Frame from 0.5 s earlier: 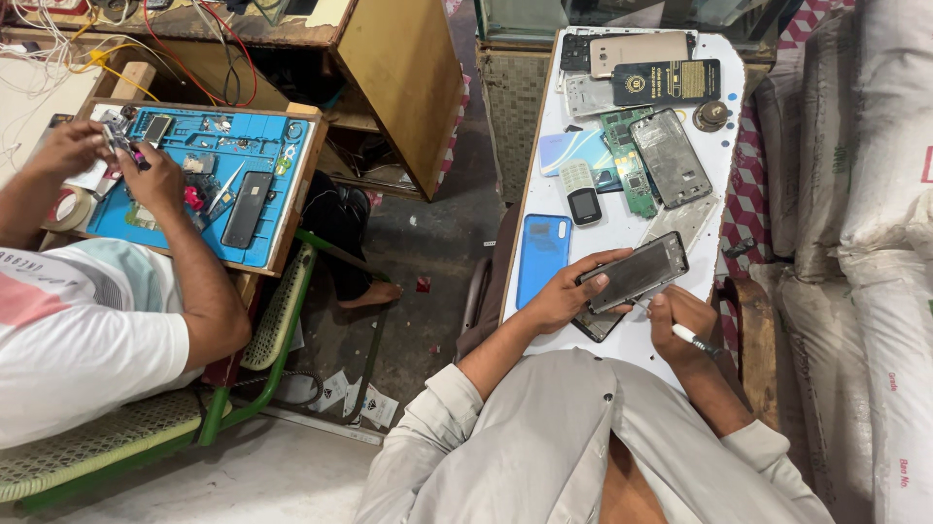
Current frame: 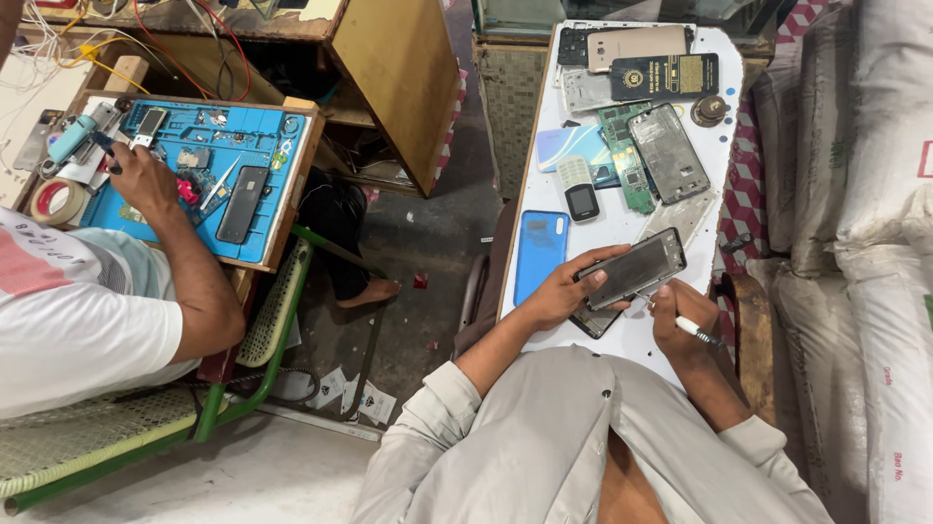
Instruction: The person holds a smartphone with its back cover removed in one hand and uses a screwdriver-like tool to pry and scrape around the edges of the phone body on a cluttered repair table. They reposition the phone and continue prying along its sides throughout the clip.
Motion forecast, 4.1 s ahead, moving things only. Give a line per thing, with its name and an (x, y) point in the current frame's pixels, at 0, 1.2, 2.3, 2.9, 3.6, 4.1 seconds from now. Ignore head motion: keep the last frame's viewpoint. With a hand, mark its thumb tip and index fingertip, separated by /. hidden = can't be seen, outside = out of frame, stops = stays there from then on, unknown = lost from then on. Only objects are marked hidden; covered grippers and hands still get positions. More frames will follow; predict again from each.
dark smartphone body without back cover: (633, 269) (633, 269) (629, 268) (639, 285) (642, 296) (641, 296)
white and black screwdriver: (684, 323) (675, 331) (729, 329) (713, 316) (704, 313) (703, 314)
left hand: (605, 270)/(627, 250) (606, 270)/(627, 250) (594, 271)/(610, 251) (616, 287)/(636, 269) (621, 288)/(641, 280) (615, 289)/(630, 274)
right hand: (665, 282)/(657, 305) (654, 290)/(656, 310) (733, 293)/(709, 280) (712, 276)/(704, 268) (697, 276)/(691, 274) (696, 277)/(690, 277)

